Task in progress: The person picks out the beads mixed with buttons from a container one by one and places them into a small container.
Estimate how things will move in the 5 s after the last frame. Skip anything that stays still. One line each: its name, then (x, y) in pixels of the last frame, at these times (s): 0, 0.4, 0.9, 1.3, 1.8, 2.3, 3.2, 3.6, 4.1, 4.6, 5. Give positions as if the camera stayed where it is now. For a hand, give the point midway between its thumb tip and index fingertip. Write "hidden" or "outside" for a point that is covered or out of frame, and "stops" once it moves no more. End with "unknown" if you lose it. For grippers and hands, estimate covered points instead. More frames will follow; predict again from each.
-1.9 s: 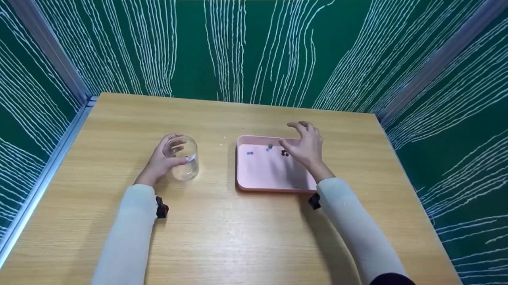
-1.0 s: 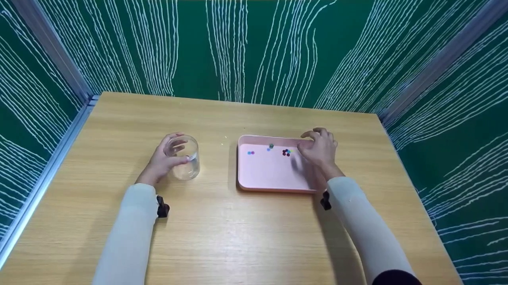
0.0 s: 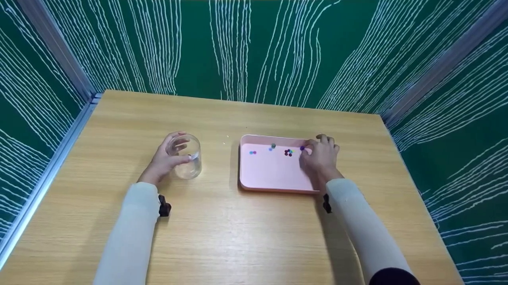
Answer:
purple bead: (302, 148) (302, 148) (302, 148) (302, 149) (301, 148) (301, 149) (299, 148) (293, 147) (286, 146) (278, 145) (274, 144)
right hand: (315, 147) (314, 147) (312, 146) (312, 146) (311, 146) (312, 147) (310, 147) (305, 146) (297, 145) (291, 145) (284, 144)

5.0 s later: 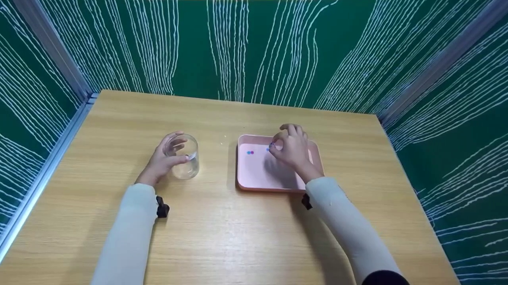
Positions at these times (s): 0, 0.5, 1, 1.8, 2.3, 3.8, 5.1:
purple bead: (271, 144) (264, 143) (256, 144) (235, 141) (220, 141) (193, 146) hidden
right hand: (281, 143) (275, 142) (265, 143) (245, 139) (231, 140) (204, 146) (204, 146)

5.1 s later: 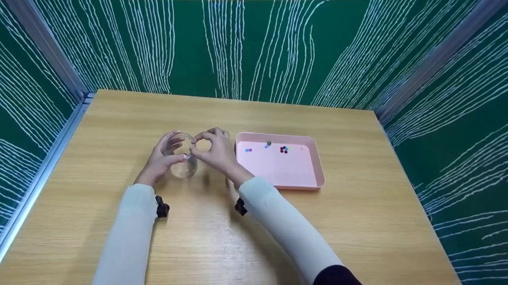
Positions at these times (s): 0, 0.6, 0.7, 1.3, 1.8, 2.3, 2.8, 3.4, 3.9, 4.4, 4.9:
right hand: (202, 145) (211, 135) (216, 134) (234, 133) (257, 138) (274, 141) (280, 144) stops

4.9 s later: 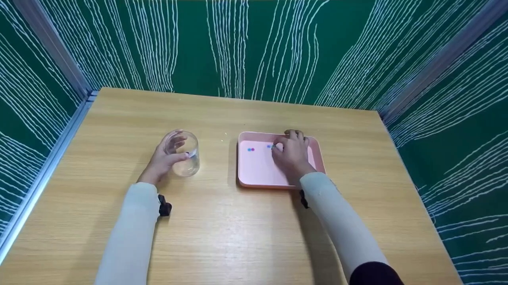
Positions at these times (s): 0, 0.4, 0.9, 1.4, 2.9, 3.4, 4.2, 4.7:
green bead: (273, 146) (275, 144) (269, 144) (261, 142) (213, 146) (200, 146) (193, 146) (192, 146)
right hand: (283, 145) (285, 143) (279, 143) (271, 140) (223, 143) (210, 143) (203, 144) (203, 145)

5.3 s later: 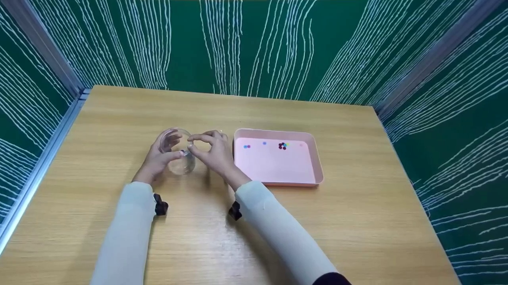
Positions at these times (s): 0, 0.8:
green bead: (181, 154) (171, 167)

